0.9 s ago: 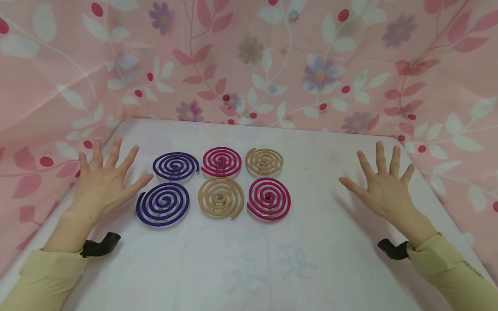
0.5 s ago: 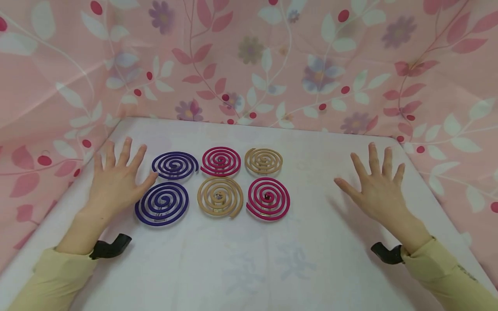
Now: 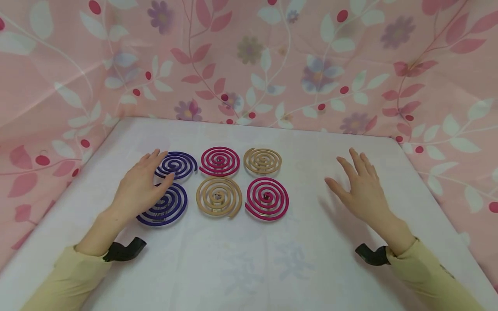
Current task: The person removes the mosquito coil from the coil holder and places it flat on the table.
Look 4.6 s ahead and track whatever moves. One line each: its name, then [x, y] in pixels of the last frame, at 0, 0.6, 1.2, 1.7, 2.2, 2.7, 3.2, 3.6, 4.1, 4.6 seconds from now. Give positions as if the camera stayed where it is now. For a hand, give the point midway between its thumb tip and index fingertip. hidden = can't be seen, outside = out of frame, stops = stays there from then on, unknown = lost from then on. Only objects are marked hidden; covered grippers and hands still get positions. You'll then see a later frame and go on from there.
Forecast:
magenta mosquito coil: [267, 199] [267, 199] [267, 199] [267, 199] [267, 199] [267, 198] [267, 198] [268, 198] [268, 195] [276, 185]
left hand: [167, 164] [201, 173] [229, 174] [240, 178] [243, 184] [244, 186] [243, 184] [243, 184] [242, 186] [254, 186]
right hand: [333, 171] [313, 169] [302, 170] [297, 170] [290, 178] [287, 182] [286, 182] [287, 182] [285, 187] [294, 182]

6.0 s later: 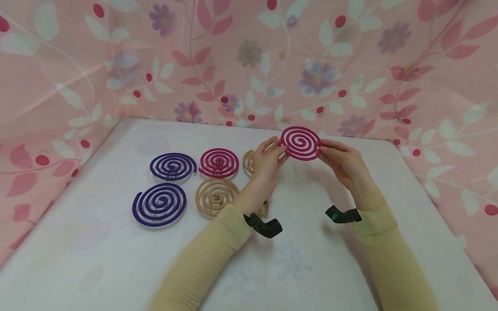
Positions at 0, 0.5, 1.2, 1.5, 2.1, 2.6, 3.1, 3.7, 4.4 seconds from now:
magenta mosquito coil: [300, 143] [299, 139] [298, 143] [300, 145] [303, 152] [302, 155] [300, 154] stops
left hand: [281, 140] [277, 136] [279, 141] [284, 143] [292, 152] [291, 155] [290, 155] [290, 155] [294, 146]
right hand: [321, 142] [318, 138] [316, 144] [317, 146] [320, 153] [320, 156] [320, 155] [318, 153] [324, 143]

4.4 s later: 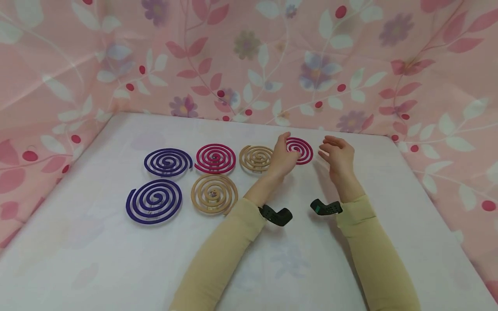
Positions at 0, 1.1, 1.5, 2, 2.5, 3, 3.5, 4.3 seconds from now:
left hand: [293, 142] [200, 104] [212, 116] [225, 131] [233, 140] [236, 144] stops
right hand: [323, 139] [342, 105] [319, 116] [298, 129] [286, 140] [278, 153] stops

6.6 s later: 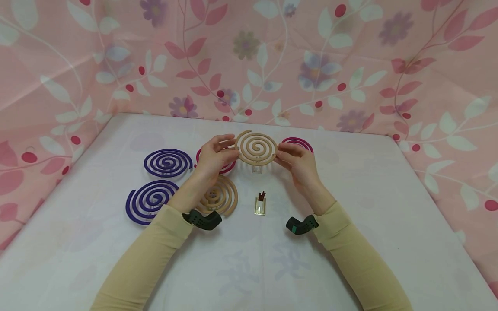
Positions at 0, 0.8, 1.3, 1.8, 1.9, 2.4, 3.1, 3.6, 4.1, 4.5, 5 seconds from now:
beige mosquito coil: [256, 149] [266, 156] [286, 164] [299, 162] [298, 163] [296, 170] [301, 180] [301, 182] [301, 183] [300, 183] [298, 179]
left hand: [235, 143] [245, 151] [264, 154] [277, 151] [277, 153] [276, 159] [282, 166] stops
right hand: [276, 148] [287, 152] [306, 159] [319, 158] [318, 159] [316, 165] [322, 169] stops

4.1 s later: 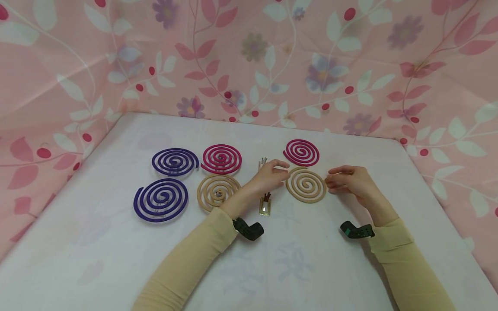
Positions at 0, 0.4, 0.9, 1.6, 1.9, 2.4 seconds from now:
left hand: [289, 171] [290, 172] [288, 170] [287, 166] [276, 139] [253, 132]
right hand: [328, 175] [327, 174] [326, 174] [328, 170] [332, 156] [321, 154]

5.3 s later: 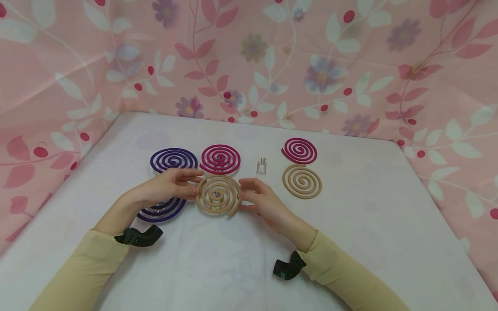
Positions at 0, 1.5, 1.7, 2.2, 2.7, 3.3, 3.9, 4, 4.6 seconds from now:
beige mosquito coil: [219, 195] [219, 195] [219, 193] [237, 189] [265, 189] [301, 184] [310, 187] [308, 189] [308, 207]
left hand: [198, 182] [199, 183] [199, 182] [215, 181] [240, 179] [274, 172] [282, 179] [281, 182] [288, 201]
right hand: [237, 189] [238, 186] [240, 185] [259, 180] [286, 180] [325, 173] [329, 175] [329, 177] [321, 193]

